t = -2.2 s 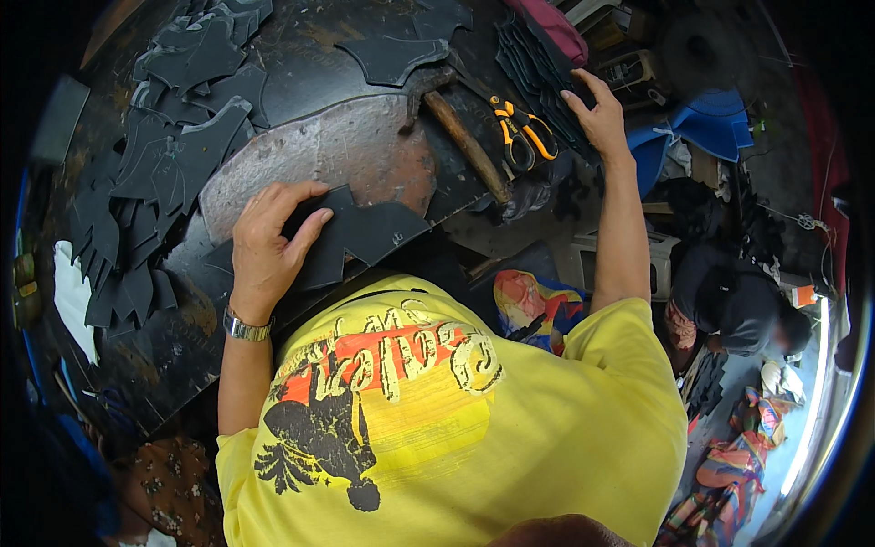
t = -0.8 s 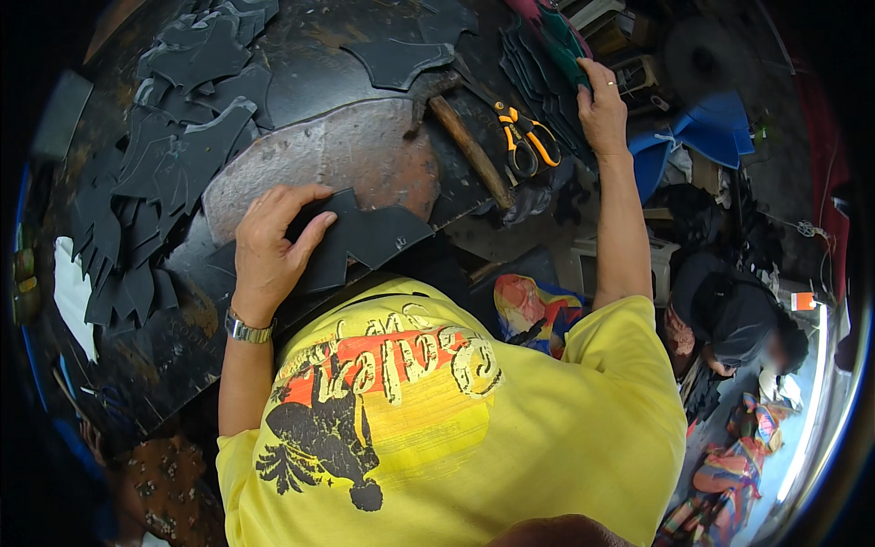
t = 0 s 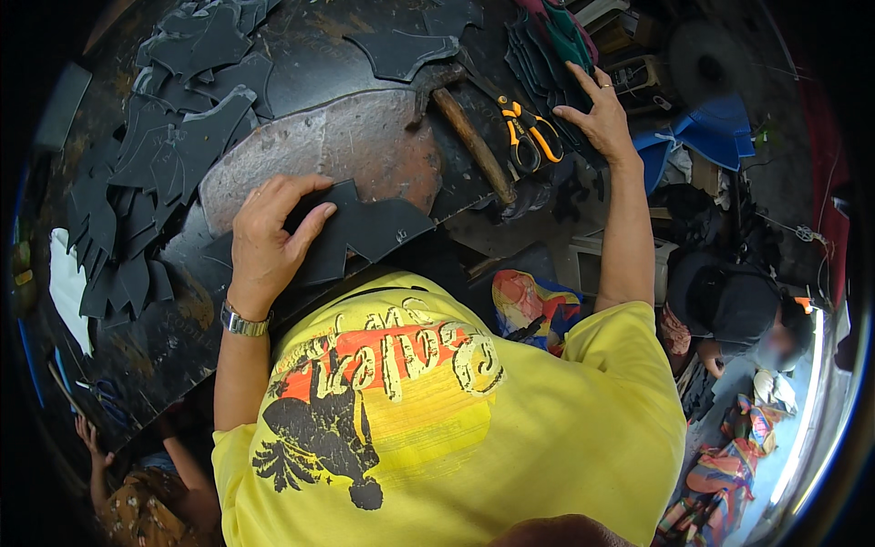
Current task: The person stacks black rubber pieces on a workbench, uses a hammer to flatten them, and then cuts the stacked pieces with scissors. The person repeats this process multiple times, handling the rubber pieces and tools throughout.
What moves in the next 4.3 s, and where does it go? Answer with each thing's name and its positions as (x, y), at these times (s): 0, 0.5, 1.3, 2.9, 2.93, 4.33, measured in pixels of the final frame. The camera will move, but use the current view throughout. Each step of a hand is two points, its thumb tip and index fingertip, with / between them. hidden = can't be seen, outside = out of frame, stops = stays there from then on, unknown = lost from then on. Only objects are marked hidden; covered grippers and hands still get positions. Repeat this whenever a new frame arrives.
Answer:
large notched black rubber piece: (350, 230) (350, 231) (351, 231) (418, 83) (496, 87) (550, 46)
stack of black and green rubber pieces: (545, 68) (549, 69) (544, 67) (561, 81) stops
left hand: (329, 209)/(322, 183) (329, 209)/(322, 183) (329, 208)/(322, 182) (218, 182)/(196, 163) (213, 182)/(193, 163) (288, 172)/(290, 159)
right hand: (554, 109)/(568, 61) (587, 92)/(579, 72) (569, 105)/(570, 85) (481, 113)/(482, 62) (514, 95)/(521, 48) (552, 74)/(571, 62)

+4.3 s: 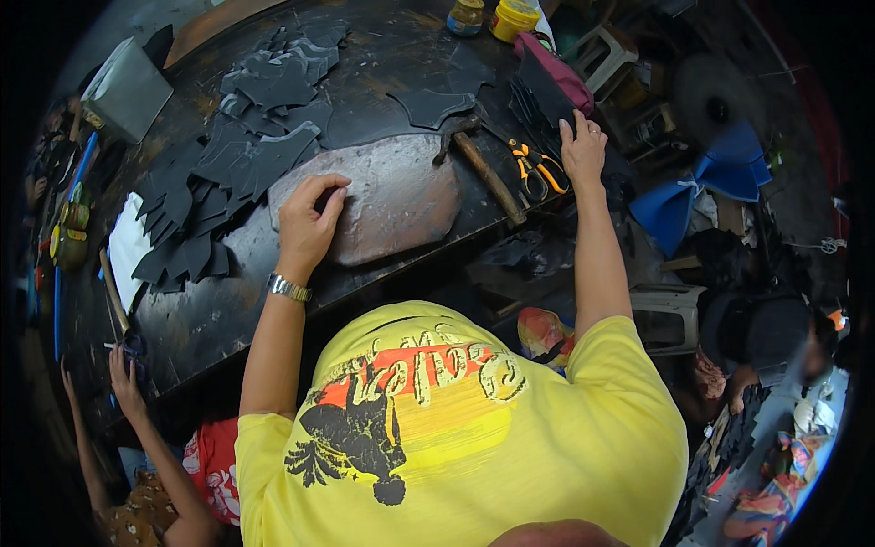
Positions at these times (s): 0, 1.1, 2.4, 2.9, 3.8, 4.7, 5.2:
large notched black rubber piece: (550, 96) (567, 101) stops
curved black rubber piece: (431, 107) (430, 102) (464, 67) (449, 69) (616, 112) (598, 108) hidden
small black rubber piece: (468, 66) (468, 66) (468, 66) (435, 70) (616, 116) (598, 106) hidden
right hand: (559, 123)/(576, 111) (464, 88)/(462, 59) (479, 80)/(483, 57) (459, 77)/(465, 48) (619, 114)/(642, 108) (589, 119)/(609, 109) (590, 91)/(590, 88)

